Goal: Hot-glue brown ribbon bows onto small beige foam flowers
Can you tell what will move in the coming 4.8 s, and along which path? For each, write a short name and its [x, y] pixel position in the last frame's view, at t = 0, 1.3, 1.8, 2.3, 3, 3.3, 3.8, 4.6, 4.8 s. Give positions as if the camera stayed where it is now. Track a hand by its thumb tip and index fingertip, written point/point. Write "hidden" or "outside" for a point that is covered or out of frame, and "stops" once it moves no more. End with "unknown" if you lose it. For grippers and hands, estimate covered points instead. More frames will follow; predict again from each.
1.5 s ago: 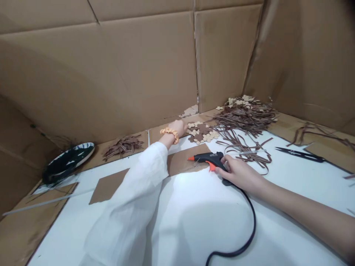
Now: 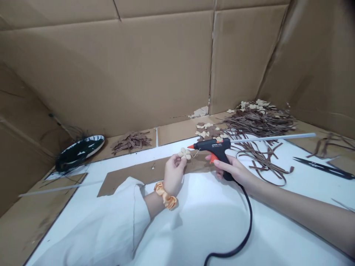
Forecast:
black hot glue gun: [216, 148] [211, 159] [210, 159] [209, 159] [209, 159] [209, 159] [209, 159] [209, 159] [216, 155]
left hand: [189, 157]/[187, 157] [190, 158]/[189, 164] [190, 158]/[190, 164] [190, 159]/[190, 164] [190, 159]/[189, 164] [189, 159]/[189, 164] [189, 158]/[189, 163] [188, 157]/[188, 162] [187, 156]/[186, 162]
right hand: [212, 161]/[209, 161] [212, 171]/[213, 176] [212, 170]/[217, 176] [212, 170]/[219, 177] [212, 170]/[221, 178] [212, 170]/[220, 177] [211, 170]/[223, 178] [211, 170]/[218, 176] [216, 164]/[219, 167]

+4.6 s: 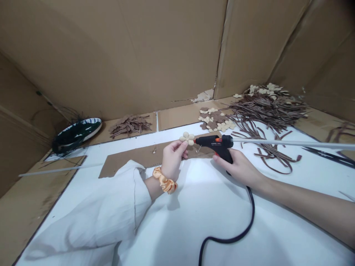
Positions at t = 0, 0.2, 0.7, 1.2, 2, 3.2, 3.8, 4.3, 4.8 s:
black hot glue gun: [219, 143] [227, 138] [223, 143] [224, 144] [227, 170] stops
beige foam flower: [187, 138] [186, 138] [185, 139] [186, 138] [186, 137] [179, 149] stops
brown ribbon strip: hidden hidden hidden hidden hidden [182, 139] [182, 133] [183, 130] [187, 131]
left hand: [190, 142]/[189, 147] [189, 141]/[188, 147] [189, 141]/[187, 146] [188, 141]/[186, 146] [188, 141]/[186, 145] [169, 124]/[174, 137] [177, 131]/[176, 142] [183, 136]/[182, 146] [187, 139]/[186, 148]
right hand: [214, 156]/[220, 162] [219, 150]/[221, 153] [219, 154]/[231, 161] [217, 153]/[231, 162] [248, 113]/[249, 110] [187, 133]/[182, 136] [182, 138]/[183, 137] [182, 125]/[182, 129] [183, 124]/[182, 131]

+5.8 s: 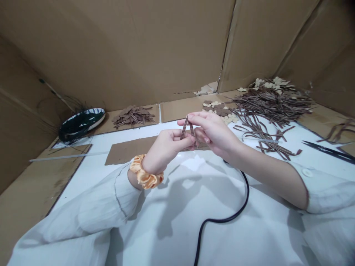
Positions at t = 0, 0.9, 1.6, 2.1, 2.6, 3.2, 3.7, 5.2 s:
beige foam flower: [181, 138] [181, 138] [181, 138] [181, 138] [181, 138] [181, 138] [181, 138] [179, 130]
brown ribbon strip: [187, 123] [183, 127] [181, 128] [177, 131] [181, 133] [182, 132] [186, 126] [187, 132]
left hand: [196, 139]/[197, 145] [182, 123]/[181, 127] [177, 123]/[175, 128] [173, 121]/[170, 128] [176, 123]/[174, 132] [176, 124]/[175, 131] [174, 129]/[177, 133] [180, 132]/[181, 136]
right hand: [187, 120]/[187, 124] [181, 124]/[181, 133] [180, 123]/[180, 132] [179, 139]/[175, 142] [177, 132]/[178, 135] [179, 130]/[181, 135] [185, 125]/[184, 128] [187, 133]/[188, 138]

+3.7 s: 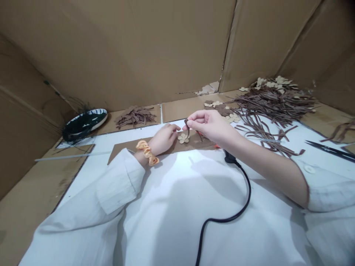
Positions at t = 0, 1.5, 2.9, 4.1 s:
beige foam flower: [184, 137] [181, 130] [184, 128] [184, 126]
left hand: [176, 129]/[178, 133] [181, 132]/[182, 136] [182, 132]/[185, 132] [183, 133]/[186, 132]
right hand: [187, 124]/[186, 128] [188, 133]/[189, 137] [189, 130]/[189, 133] [190, 129]/[192, 126]

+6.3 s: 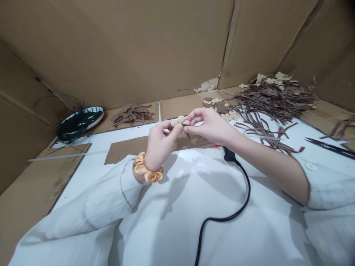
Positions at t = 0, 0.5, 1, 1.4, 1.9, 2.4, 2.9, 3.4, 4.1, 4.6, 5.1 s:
beige foam flower: [180, 123] [179, 124] [179, 123] [175, 122] [173, 121] [167, 117] [172, 122] [181, 127] [182, 123] stops
brown ribbon strip: [186, 132] [188, 132] [187, 131] [185, 127] [184, 126] [178, 121] [180, 128] [187, 135] [188, 130] stops
left hand: [183, 126]/[183, 131] [185, 126]/[183, 133] [184, 126]/[182, 133] [180, 125]/[176, 134] [178, 124]/[173, 134] [170, 120]/[168, 126] [176, 124]/[173, 130] [188, 134]/[181, 137] [173, 115]/[170, 118] [145, 100]/[143, 106] [165, 116]/[163, 119]
right hand: [184, 130]/[187, 125] [184, 127]/[186, 129] [184, 127]/[187, 130] [189, 135]/[190, 135] [190, 138]/[191, 140] [194, 142]/[190, 137] [192, 137]/[193, 142] [185, 135]/[186, 133] [186, 128]/[192, 129] [187, 128]/[193, 128] [187, 130]/[192, 130]

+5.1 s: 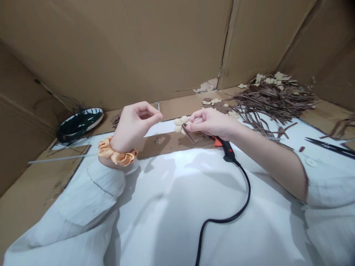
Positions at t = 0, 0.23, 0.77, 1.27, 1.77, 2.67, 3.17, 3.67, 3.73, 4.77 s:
brown ribbon strip: [187, 132] [187, 131] [185, 133] [185, 134] [185, 134] [183, 139] [187, 138] [186, 140] [186, 140] [187, 138]
left hand: [164, 117]/[162, 120] [165, 118]/[165, 124] [163, 119]/[161, 127] [156, 113]/[152, 129] unknown
right hand: [187, 131]/[191, 130] [187, 131]/[190, 129] [185, 132]/[188, 133] [186, 133]/[189, 132] [186, 135]/[188, 133] [180, 136]/[184, 137] [187, 136]/[194, 136] [185, 138]/[189, 137] [186, 138]/[191, 137] [184, 135]/[193, 135]

